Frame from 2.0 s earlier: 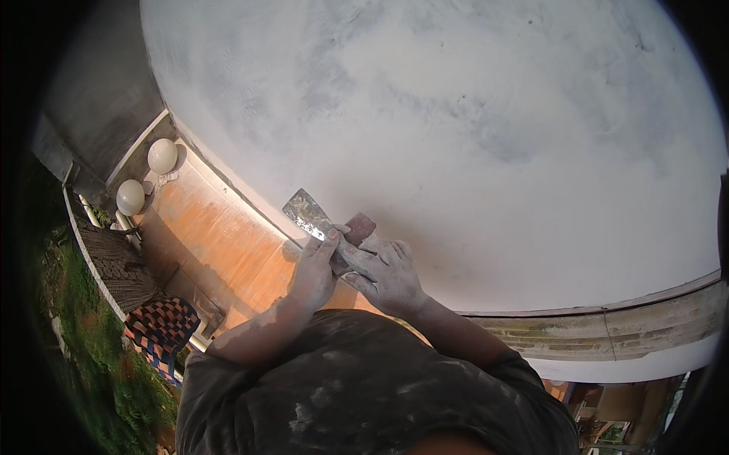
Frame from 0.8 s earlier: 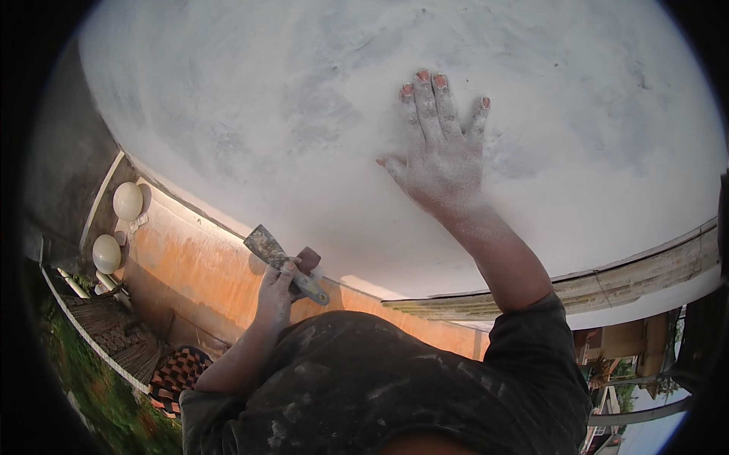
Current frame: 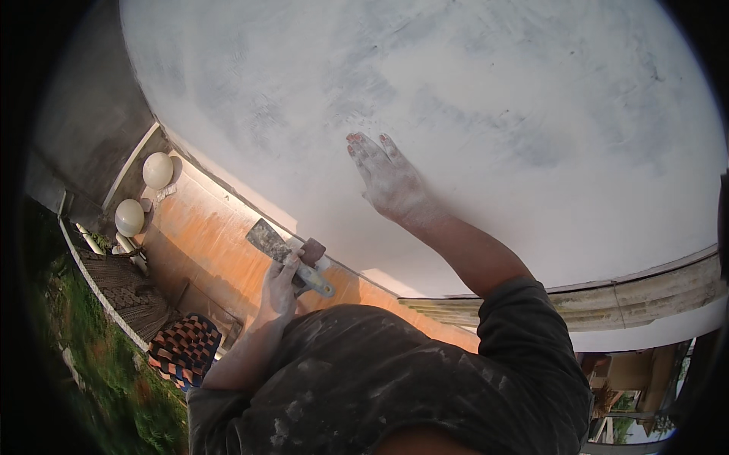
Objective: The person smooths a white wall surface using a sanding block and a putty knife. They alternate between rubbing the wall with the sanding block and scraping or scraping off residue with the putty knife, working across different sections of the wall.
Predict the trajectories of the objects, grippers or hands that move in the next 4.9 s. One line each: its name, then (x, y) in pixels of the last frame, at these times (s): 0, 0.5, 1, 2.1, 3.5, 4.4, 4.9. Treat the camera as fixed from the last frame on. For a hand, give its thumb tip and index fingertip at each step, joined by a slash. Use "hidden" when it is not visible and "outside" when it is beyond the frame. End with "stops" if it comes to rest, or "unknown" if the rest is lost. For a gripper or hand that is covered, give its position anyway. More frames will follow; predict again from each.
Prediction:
metal putty knife: (285, 256) (280, 268) (296, 287) (340, 291) (384, 217) (357, 249) (363, 224)
folded reddish sandpaper: (310, 253) (305, 262) (317, 275) (360, 279) (409, 254) (389, 266) (385, 261)
left hand: (291, 255)/(302, 252) (288, 265)/(301, 264) (297, 283)/(310, 278) (339, 286)/(352, 285) (403, 245)/(402, 242) (376, 256)/(374, 246) (379, 249)/(370, 242)
right hand: (365, 188)/(353, 147) (380, 225)/(364, 208) (375, 274)/(370, 249) (383, 286)/(373, 263) (424, 260)/(431, 242) (389, 272)/(396, 264) (393, 266)/(380, 244)

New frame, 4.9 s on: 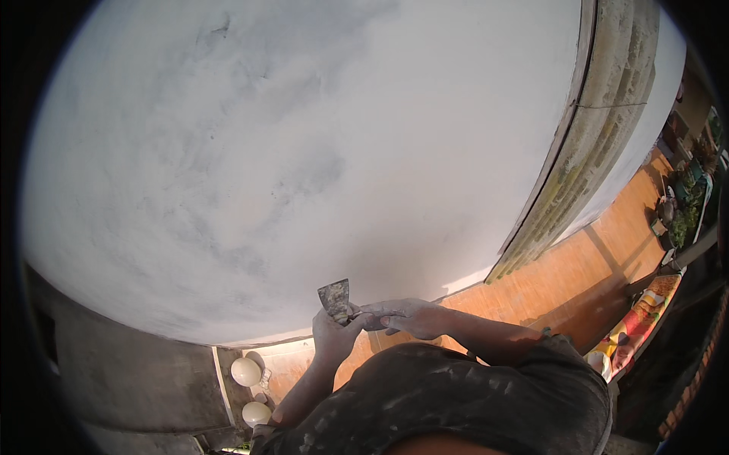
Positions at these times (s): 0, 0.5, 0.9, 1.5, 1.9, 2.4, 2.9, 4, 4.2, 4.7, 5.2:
metal putty knife: (339, 309) (277, 280) (214, 284) (216, 286) (214, 287) (213, 289) (215, 288) (215, 290) (217, 290) (216, 288) (237, 264)
folded reddish sandpaper: (378, 315) (426, 175) (338, 189) (364, 127) (339, 165) (317, 123) (317, 166) (348, 154) (334, 150) (327, 148) (322, 121)
left hand: (366, 313)/(357, 314) (302, 282)/(295, 281) (235, 280)/(231, 282) (235, 276)/(232, 280) (231, 274)/(227, 278) (230, 275)/(227, 281) (232, 276)/(229, 281) (234, 276)/(233, 280) (234, 277)/(233, 281) (233, 274)/(231, 279) (264, 268)/(259, 269)
right hand: (384, 315)/(365, 308) (435, 204)/(418, 176) (329, 176)/(327, 133) (333, 161)/(342, 113) (314, 182)/(315, 131) (301, 190)/(303, 135) (308, 172)/(284, 134) (339, 170)/(323, 132) (322, 174)/(309, 132) (314, 171)/(302, 125) (301, 175)/(302, 127)

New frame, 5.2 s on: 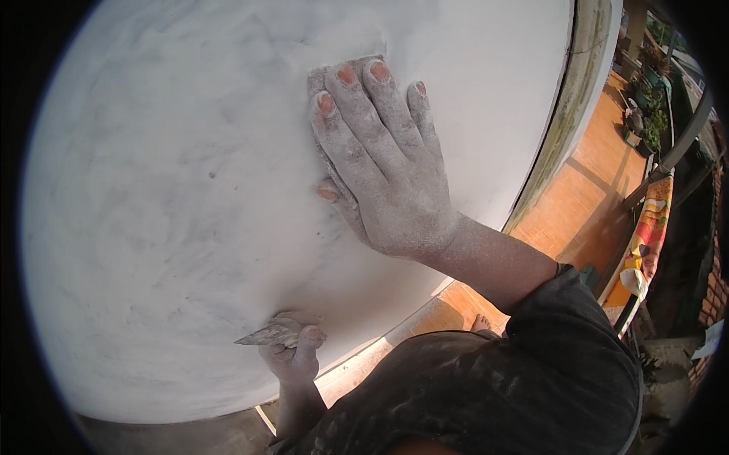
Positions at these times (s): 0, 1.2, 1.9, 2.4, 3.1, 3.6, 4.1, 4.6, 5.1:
metal putty knife: (277, 336) (288, 321) (396, 327) (349, 328) (366, 249) (359, 231) (359, 229) (348, 228) (356, 228)
folded reddish sandpaper: (351, 119) (345, 195) (411, 301) (325, 276) (476, 297) (495, 217) (507, 214) (504, 222) (514, 220)
left hand: (312, 326)/(304, 330) (314, 309)/(311, 311) (397, 344)/(398, 332) (330, 362)/(342, 305) (442, 303)/(430, 300) (479, 240)/(468, 197) (484, 242)/(462, 196) (485, 236)/(461, 206) (487, 220)/(464, 200)
right hand: (336, 200)/(328, 133) (332, 224)/(289, 179) (406, 313)/(396, 292) (396, 359)/(385, 320) (441, 283)/(404, 271) (446, 248)/(424, 272) (452, 246)/(432, 262) (450, 262)/(431, 274) (452, 263)/(434, 274)

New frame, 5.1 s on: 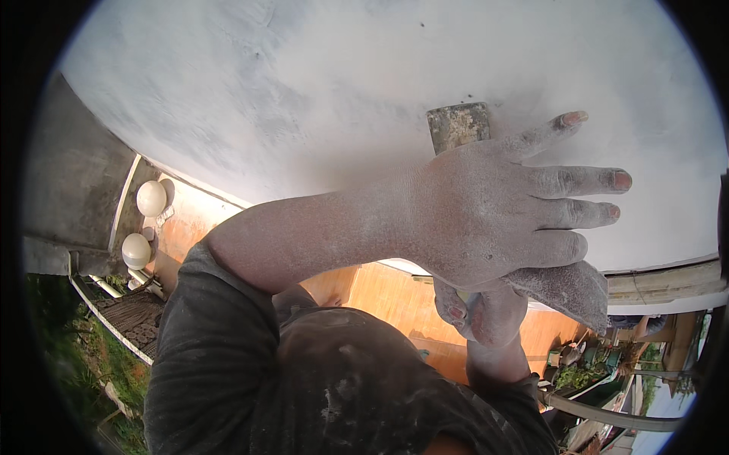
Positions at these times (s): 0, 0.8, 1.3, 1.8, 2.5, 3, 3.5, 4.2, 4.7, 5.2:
metal putty knife: (461, 136) (456, 120) (467, 126) (466, 121) (432, 60) (406, 85) (401, 89) (354, 54) (398, 232) (399, 254)
folded reddish sandpaper: (560, 291) (557, 286) (565, 299) (562, 289) (585, 220) (551, 227) (546, 242) (527, 168) (241, 165) (233, 225)
left hand: (544, 266)/(553, 236) (545, 268)/(553, 231) (547, 273)/(559, 242) (539, 263)/(565, 232) (533, 230)/(568, 194) (518, 223)/(532, 190) (489, 231)/(533, 179) (477, 190)/(513, 138) (259, 197)/(296, 136) (259, 273)/(314, 203)
right hand: (471, 255)/(441, 243) (469, 247)/(441, 240) (473, 255)/(445, 250) (463, 248)/(441, 236) (457, 228)/(436, 237) (431, 236)/(413, 246) (437, 237)/(411, 257) (406, 207)/(386, 212) (411, 264)/(416, 231) (407, 275)/(418, 246)

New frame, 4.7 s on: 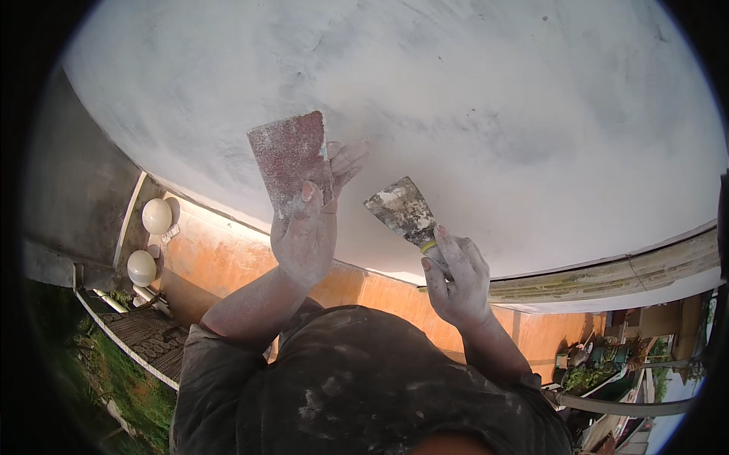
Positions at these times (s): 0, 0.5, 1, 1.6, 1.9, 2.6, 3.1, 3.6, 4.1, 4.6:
metal putty knife: (417, 230) (421, 246) (421, 252) (413, 251) (458, 215) (534, 154) (547, 127) (558, 128) (535, 91) (526, 97)
folded reddish sandpaper: (293, 165) (294, 211) (300, 218) (302, 220) (396, 250) (569, 271) (598, 256) (622, 248) (624, 217) (616, 225)
left hand: (310, 192)/(339, 142) (318, 252)/(363, 193) (320, 257)/(344, 207) (303, 259)/(332, 194) (409, 260)/(432, 199) (524, 269)/(578, 240) (564, 256)/(611, 221) (592, 241)/(624, 217) (603, 216)/(628, 192) (580, 209)/(612, 173)
right hand: (429, 259)/(434, 226) (427, 267)/(440, 235) (423, 273)/(440, 237) (419, 276)/(433, 237) (448, 259)/(459, 218) (524, 217)/(529, 192) (543, 216)/(548, 194) (563, 223)/(563, 203) (552, 218)/(551, 201) (545, 192)/(544, 174)

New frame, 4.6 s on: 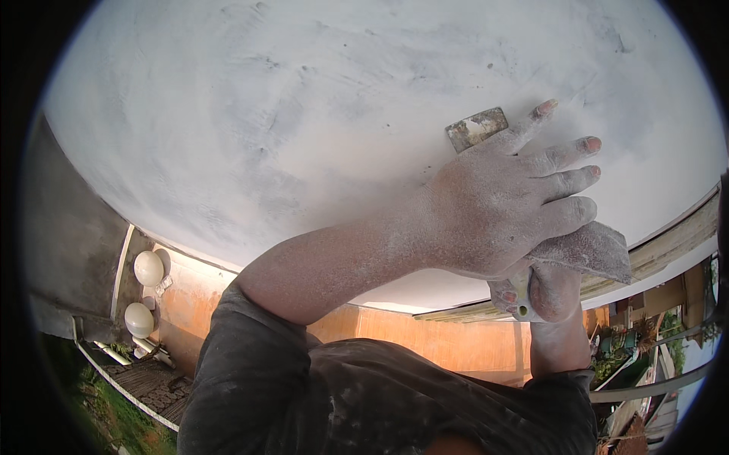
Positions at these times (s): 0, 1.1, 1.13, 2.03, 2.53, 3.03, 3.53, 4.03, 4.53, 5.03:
metal putty knife: (481, 136) (314, 157) (296, 158) (219, 368) (238, 306) (261, 286) (278, 299) (276, 299) (243, 256) (142, 160)
folded reddish sandpaper: (583, 250) (426, 216) (407, 209) hidden hidden (257, 315) (262, 283) (284, 305) (272, 286) (458, 163)
left hand: (545, 240)/(575, 200) (417, 209)/(448, 167) (393, 209)/(422, 168) (256, 314)/(260, 297) (251, 321)/(251, 308) (249, 321)/(248, 313) (263, 294)/(270, 279) (275, 320)/(273, 319) (244, 288)/(253, 275) (151, 160)/(156, 136)
right hand: (510, 226)/(508, 208) (379, 228)/(372, 242) (368, 231)/(362, 243) (229, 330)/(208, 334) (239, 304)/(226, 304) (285, 285)/(268, 278) (294, 317)/(287, 294) (286, 311)/(294, 288) (281, 297)/(288, 287) (450, 161)/(495, 139)

